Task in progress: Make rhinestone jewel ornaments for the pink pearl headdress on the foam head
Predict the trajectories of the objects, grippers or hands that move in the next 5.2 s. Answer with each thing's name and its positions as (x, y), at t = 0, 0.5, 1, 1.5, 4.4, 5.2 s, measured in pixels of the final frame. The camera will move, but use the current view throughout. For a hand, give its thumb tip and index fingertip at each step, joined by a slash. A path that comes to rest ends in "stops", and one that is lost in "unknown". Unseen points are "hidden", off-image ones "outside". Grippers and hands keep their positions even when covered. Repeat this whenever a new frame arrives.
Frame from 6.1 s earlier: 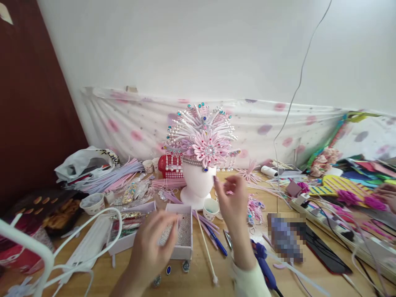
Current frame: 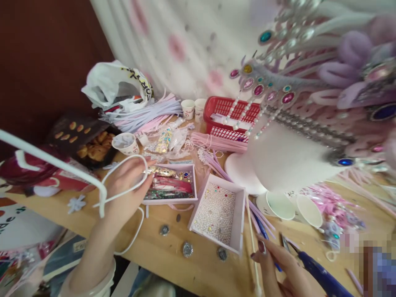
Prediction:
clear bag of gold-backed rhinestones and white strings: (165, 140) (165, 140) (165, 140) (165, 140) hidden (241, 258)
clear packet of green pieces: (167, 194) (167, 194) (167, 194) (166, 184) (164, 177) (175, 145)
clear packet of gold and blue jewels: (170, 172) (162, 175) (162, 175) (169, 172) (157, 168) (167, 139)
left hand: (151, 172)/(158, 164) (149, 187)/(141, 158) (142, 186)/(146, 172) (146, 169)/(152, 171) (136, 162)/(143, 155) (169, 179)/(178, 180)

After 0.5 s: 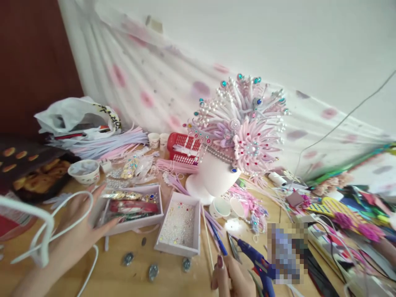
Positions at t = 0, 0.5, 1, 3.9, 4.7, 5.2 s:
clear bag of gold-backed rhinestones and white strings: (129, 170) (129, 170) (129, 170) hidden (197, 242) (199, 255)
clear packet of red-pink pieces: (133, 206) (135, 205) (144, 205) (136, 204) hidden hidden
clear packet of green pieces: (131, 216) (131, 216) (133, 207) (128, 204) (141, 171) (141, 171)
clear packet of gold and blue jewels: (131, 196) (131, 196) (139, 193) (128, 189) (137, 164) (137, 164)
left hand: (117, 209)/(112, 181) (110, 209)/(113, 196) (117, 191)/(122, 192) (109, 184)/(114, 178) (137, 201)/(147, 200) (146, 202)/(145, 211)

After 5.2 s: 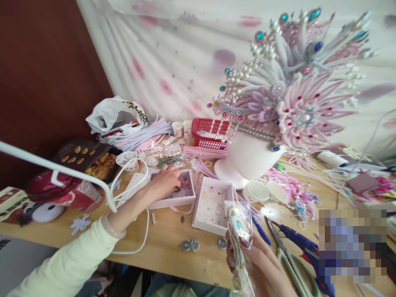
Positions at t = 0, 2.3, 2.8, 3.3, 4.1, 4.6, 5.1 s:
clear bag of gold-backed rhinestones and white strings: (238, 235) hidden hidden (246, 271) outside (234, 292) (244, 292)

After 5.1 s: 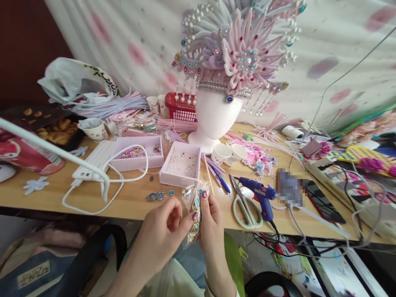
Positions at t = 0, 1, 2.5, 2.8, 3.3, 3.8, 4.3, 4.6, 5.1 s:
clear bag of gold-backed rhinestones and white strings: (195, 213) (196, 200) (188, 212) (181, 218) (163, 233) (163, 233) (183, 227) (206, 226) (201, 225)
gold-backed oval rhinestone: hidden hidden hidden hidden hidden hidden (131, 177) (145, 182) (160, 187)
left hand: (188, 206)/(177, 223) (166, 189)/(166, 184) (179, 198)/(180, 203) (170, 197)/(176, 201) (163, 218)/(169, 222) (160, 216)/(166, 219) (144, 177)/(135, 192) (154, 186)/(152, 188) (152, 186)/(155, 185)
right hand: (202, 191)/(195, 203) (201, 203)/(198, 191) (198, 198)/(191, 190) (191, 203)/(184, 197) (177, 213)/(167, 206) (176, 216)/(168, 209) (199, 213)/(190, 204) (218, 219)/(211, 208) (209, 217)/(206, 204)

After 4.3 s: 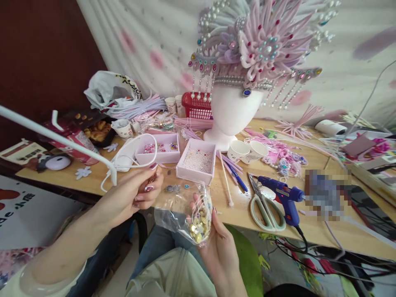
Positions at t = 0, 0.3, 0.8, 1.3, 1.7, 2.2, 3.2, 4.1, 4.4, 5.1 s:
clear bag of gold-backed rhinestones and white strings: (197, 219) (220, 221) (215, 220) (204, 222) (191, 228) (188, 230) (191, 225) (193, 223) (192, 224) (188, 228)
gold-backed oval rhinestone: (152, 167) (164, 174) (176, 180) stops
left hand: (163, 169)/(155, 181) (171, 179)/(169, 182) (169, 180)/(172, 179) (173, 204)/(176, 204) (183, 207)/(197, 209) (180, 208)/(189, 210) (184, 210)/(186, 216) (185, 217)/(189, 220) (181, 212)/(180, 219) (177, 225)/(181, 231)
right hand: (213, 207)/(204, 198) (232, 216)/(226, 205) (223, 213)/(220, 200) (219, 210)/(208, 200) (205, 213)/(200, 204) (200, 213)/(192, 208) (198, 208)/(194, 205) (200, 210)/(193, 201) (200, 210)/(192, 201) (197, 208)/(189, 202)

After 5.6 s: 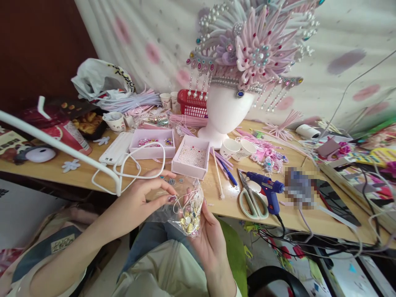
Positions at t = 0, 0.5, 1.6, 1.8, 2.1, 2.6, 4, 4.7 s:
clear bag of gold-backed rhinestones and white strings: (189, 213) (215, 207) (212, 211) (207, 213) (195, 211) (194, 216) (157, 123) (157, 123)
teal oval rhinestone: (173, 198) (178, 193) hidden hidden hidden hidden (178, 193) (178, 193)
left hand: (170, 193)/(173, 197) (176, 190)/(183, 192) (207, 223)/(226, 217) (204, 230)/(229, 225) (196, 205)/(200, 192) (197, 215)/(197, 202) (135, 187)/(148, 197) (158, 175)/(161, 176)
right hand: (199, 199)/(194, 191) (224, 203)/(221, 194) (211, 198)/(202, 192) (230, 196)/(202, 188) (219, 202)/(205, 193) (217, 206)/(214, 211) (164, 107)/(171, 110) (208, 188)/(214, 212)

